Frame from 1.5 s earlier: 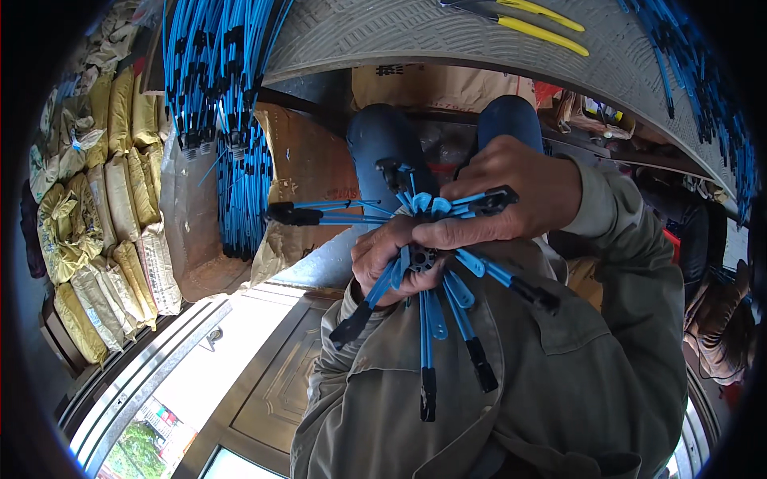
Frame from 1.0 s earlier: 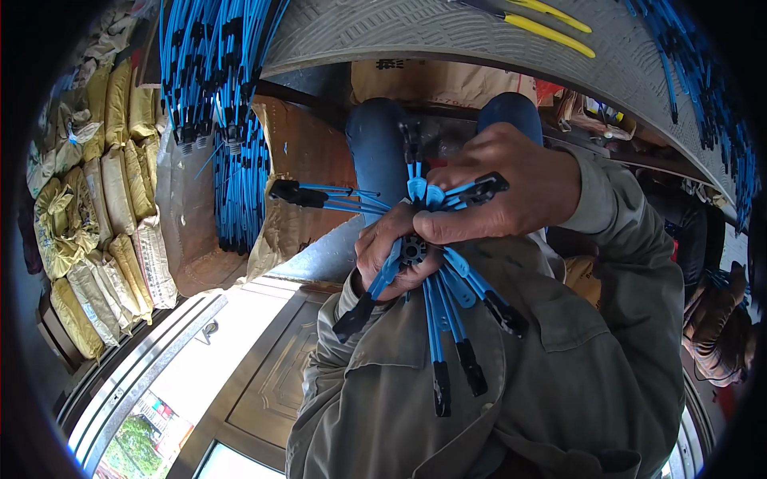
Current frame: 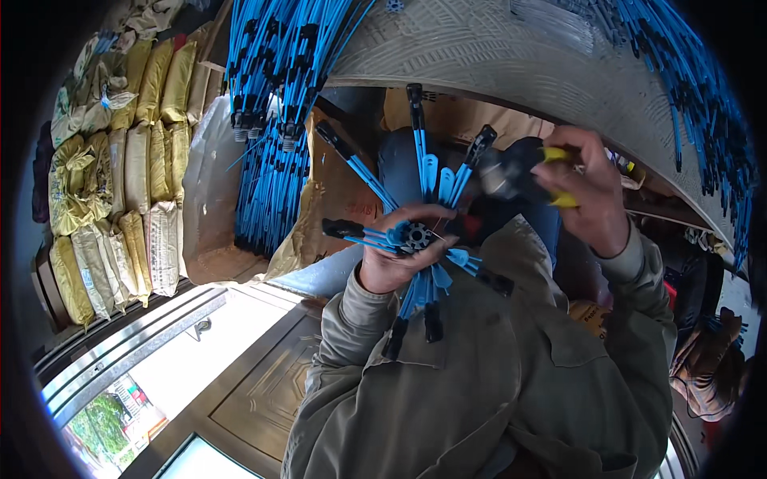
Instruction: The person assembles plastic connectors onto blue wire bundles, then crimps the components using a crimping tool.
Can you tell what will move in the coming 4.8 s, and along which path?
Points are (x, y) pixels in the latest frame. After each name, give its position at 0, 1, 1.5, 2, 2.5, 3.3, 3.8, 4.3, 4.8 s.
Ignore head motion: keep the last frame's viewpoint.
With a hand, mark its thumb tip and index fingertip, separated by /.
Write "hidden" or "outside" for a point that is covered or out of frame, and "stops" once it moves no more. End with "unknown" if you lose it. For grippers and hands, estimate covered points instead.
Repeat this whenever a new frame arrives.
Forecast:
blue rib assembly with gray hub: (416, 236) (416, 241) (422, 256) (430, 261) (428, 259) (424, 243) (426, 253) (392, 197) outside
yellow-handled crimping pliers: (527, 174) (486, 217) (488, 255) (498, 269) (501, 260) (495, 230) (506, 231) (552, 133) (590, 62)
left hand: (447, 242)/(446, 217) (443, 244)/(442, 206) (457, 286)/(458, 233) (458, 292)/(467, 242) (456, 300)/(461, 239) (460, 278)/(452, 227) (448, 295)/(452, 244) (405, 218)/(402, 190) outside
right hand: (544, 172)/(544, 157) (521, 213)/(516, 195) (525, 291)/(523, 250) (535, 297)/(507, 265) (550, 289)/(512, 256) (515, 255)/(529, 225) (544, 259)/(537, 224) (556, 158)/(576, 142) (591, 84)/(612, 72)

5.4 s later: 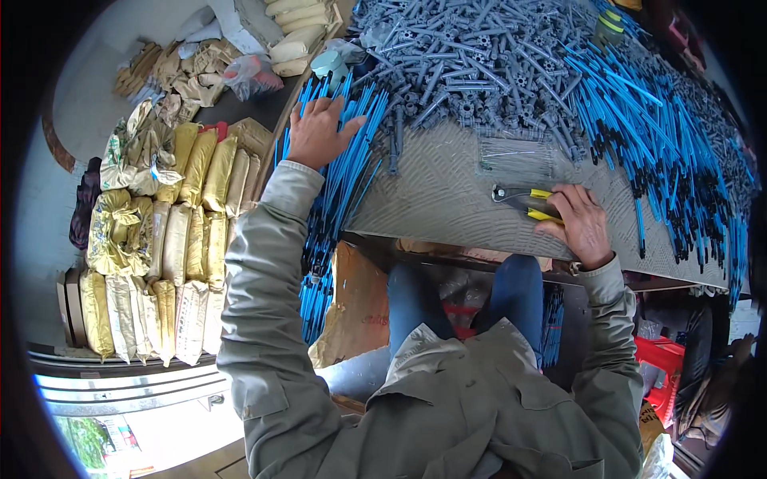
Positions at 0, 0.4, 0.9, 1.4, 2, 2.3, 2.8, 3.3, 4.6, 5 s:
yellow-handled crimping pliers: (530, 201) (545, 206) stops
bundle of blue black-tipped ribs: hidden hidden hidden hidden hidden hidden (586, 157) (497, 195) (526, 190) (522, 184)
left hand: (360, 121)/(341, 97) (251, 149)/(246, 119) (289, 268)/(269, 250) (274, 305)/(253, 284) (492, 321)/(501, 315) (481, 311)/(487, 303) (514, 244)/(515, 182) (473, 160)/(465, 140) (500, 182)/(504, 157) (518, 173)/(513, 150)
right hand: (543, 228)/(558, 202) (449, 236)/(443, 213) (362, 209)/(336, 182) (372, 209)/(356, 188) (643, 106)/(642, 105) (634, 101)/(635, 98) (585, 230)/(589, 201) (517, 269)/(516, 244) (549, 261)/(554, 257) (535, 255)/(546, 248)

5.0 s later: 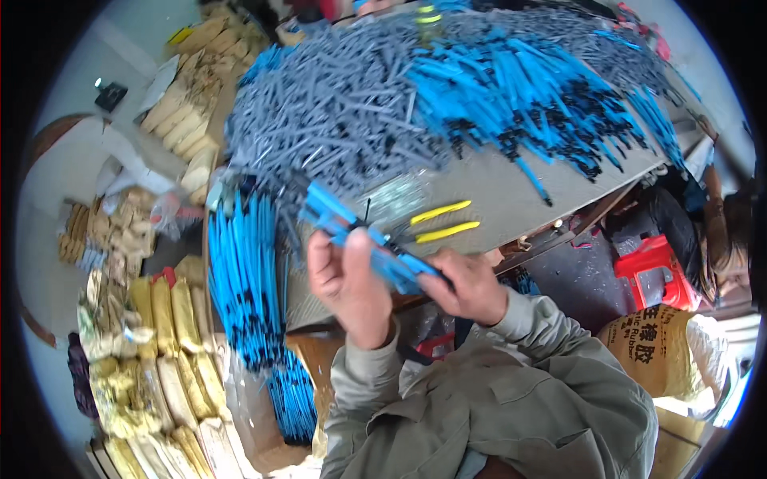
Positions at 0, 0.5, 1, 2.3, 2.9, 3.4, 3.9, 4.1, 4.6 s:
bundle of blue black-tipped ribs: (366, 237) (322, 355) (375, 314) (366, 289) (343, 298) (360, 323) (359, 326) (371, 317) (369, 277)
left hand: (346, 236)/(336, 220) (209, 364)/(199, 337) (351, 301)/(373, 303) (344, 280)/(354, 244) (290, 280)/(299, 267) (292, 315)/(322, 310) (319, 314)/(355, 312) (323, 304)/(360, 306) (359, 270)/(358, 236)
right hand: (421, 279)/(426, 268) (488, 79)/(485, 77) (503, 45)/(508, 40) (480, 256)/(477, 244) (496, 115)/(490, 110) (480, 63)/(486, 56) (484, 1)/outside outside (445, 295)/(445, 270)

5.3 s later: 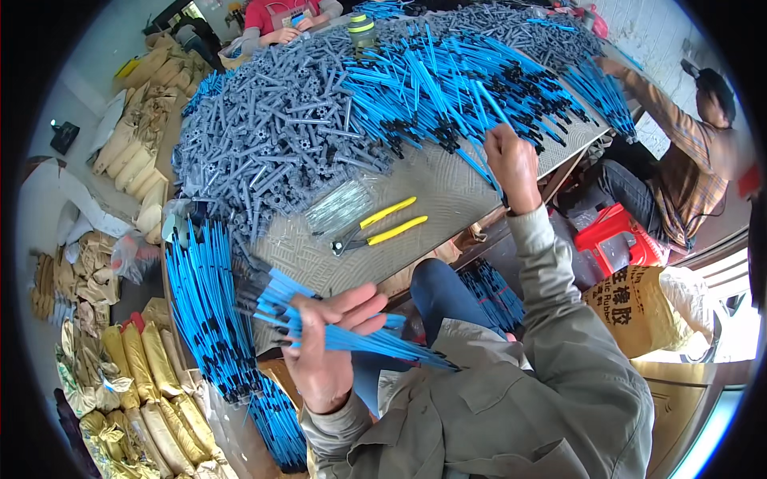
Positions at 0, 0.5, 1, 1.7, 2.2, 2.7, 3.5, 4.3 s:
bundle of blue black-tipped ribs: (342, 328) (316, 269) (304, 373) (339, 333) (319, 290) (344, 287) (372, 281) (350, 291)
left hand: (297, 312)/(329, 300) (285, 246)/(290, 227) (210, 413)/(195, 384) (316, 320)/(333, 309) (295, 263)/(313, 249) (312, 259)/(332, 248) (347, 253)/(367, 245) (316, 264)/(339, 248)
right hand: (492, 139)/(496, 142) (426, 288)/(423, 277) (431, 103)/(440, 99) (436, 76)/(446, 73) (435, 80)/(437, 76) (440, 56)/(441, 51) (421, 64)/(417, 65) (538, 22)/outside

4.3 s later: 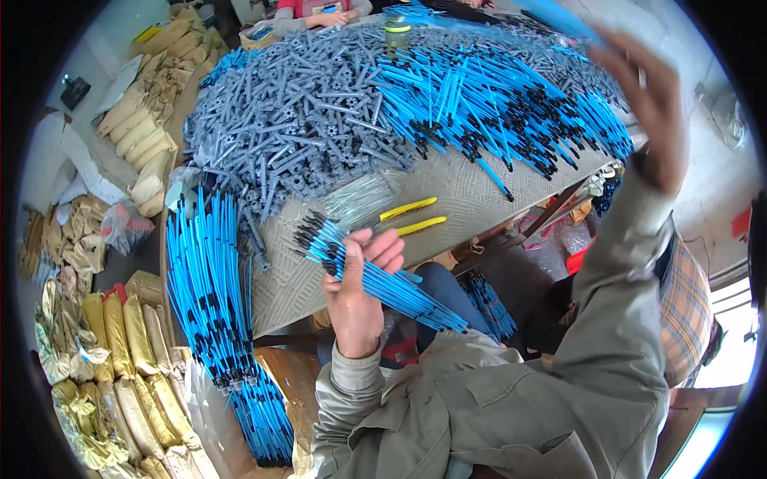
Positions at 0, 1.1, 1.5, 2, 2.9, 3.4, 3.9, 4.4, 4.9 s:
bundle of blue black-tipped ribs: (378, 278) (322, 361) (375, 320) (364, 305) (310, 381) (386, 322) (411, 324) (351, 409) (349, 364)
left hand: (349, 246)/(370, 234) (279, 374)/(270, 350) (335, 307)/(349, 296) (329, 280)/(344, 268) (335, 389)/(323, 363) (412, 328)/(413, 315) (431, 340)/(429, 335) (401, 402)/(404, 381) (401, 358)/(403, 332)
right hand: (598, 61)/(590, 36) (497, 142)/(496, 135) (486, 82)/(497, 84) (506, 152)/(495, 152) (430, 241)/(423, 221) (420, 311)/(414, 297) (411, 345)/(406, 335) (385, 239)/(369, 208) (389, 280)/(338, 260)

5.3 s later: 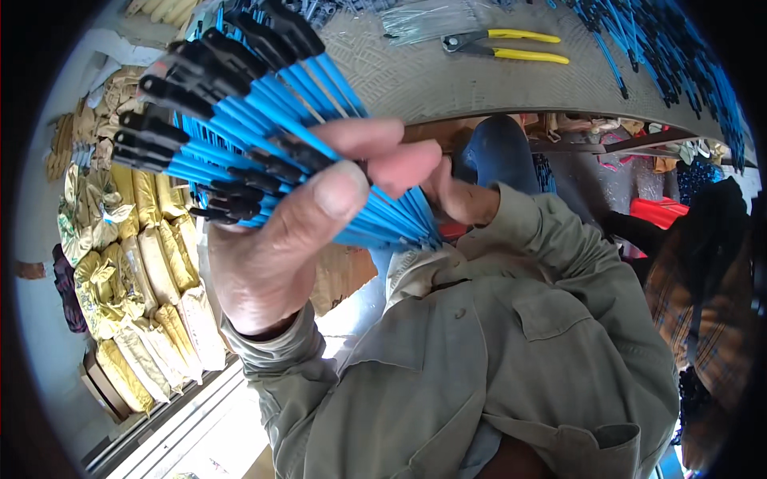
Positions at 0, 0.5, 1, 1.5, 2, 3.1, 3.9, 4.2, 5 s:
bundle of blue black-tipped ribs: (288, 156) (334, 320) (350, 157) (349, 119) (353, 118) (349, 119) (347, 118) (349, 123) (358, 118)
thin metal wire: hidden hidden hidden hidden (452, 1) (350, 103) (339, 105) (335, 110) (347, 126)
left hand: (322, 187)/(371, 122) (336, 275)/(398, 287) (376, 192)/(390, 149) (369, 131)/(384, 110) (363, 139)/(377, 110) (365, 142)/(360, 119) (366, 146)/(363, 119) (368, 148)/(366, 119) (398, 143)/(393, 121)
right hand: (440, 172)/(375, 203) (454, 237)/(361, 202) (398, 22)/(386, 21) (432, 11)/(438, 7) (428, 11)/(433, 8) (396, 105)/(365, 87) (393, 110)/(368, 86) (392, 110)/(370, 89) outside

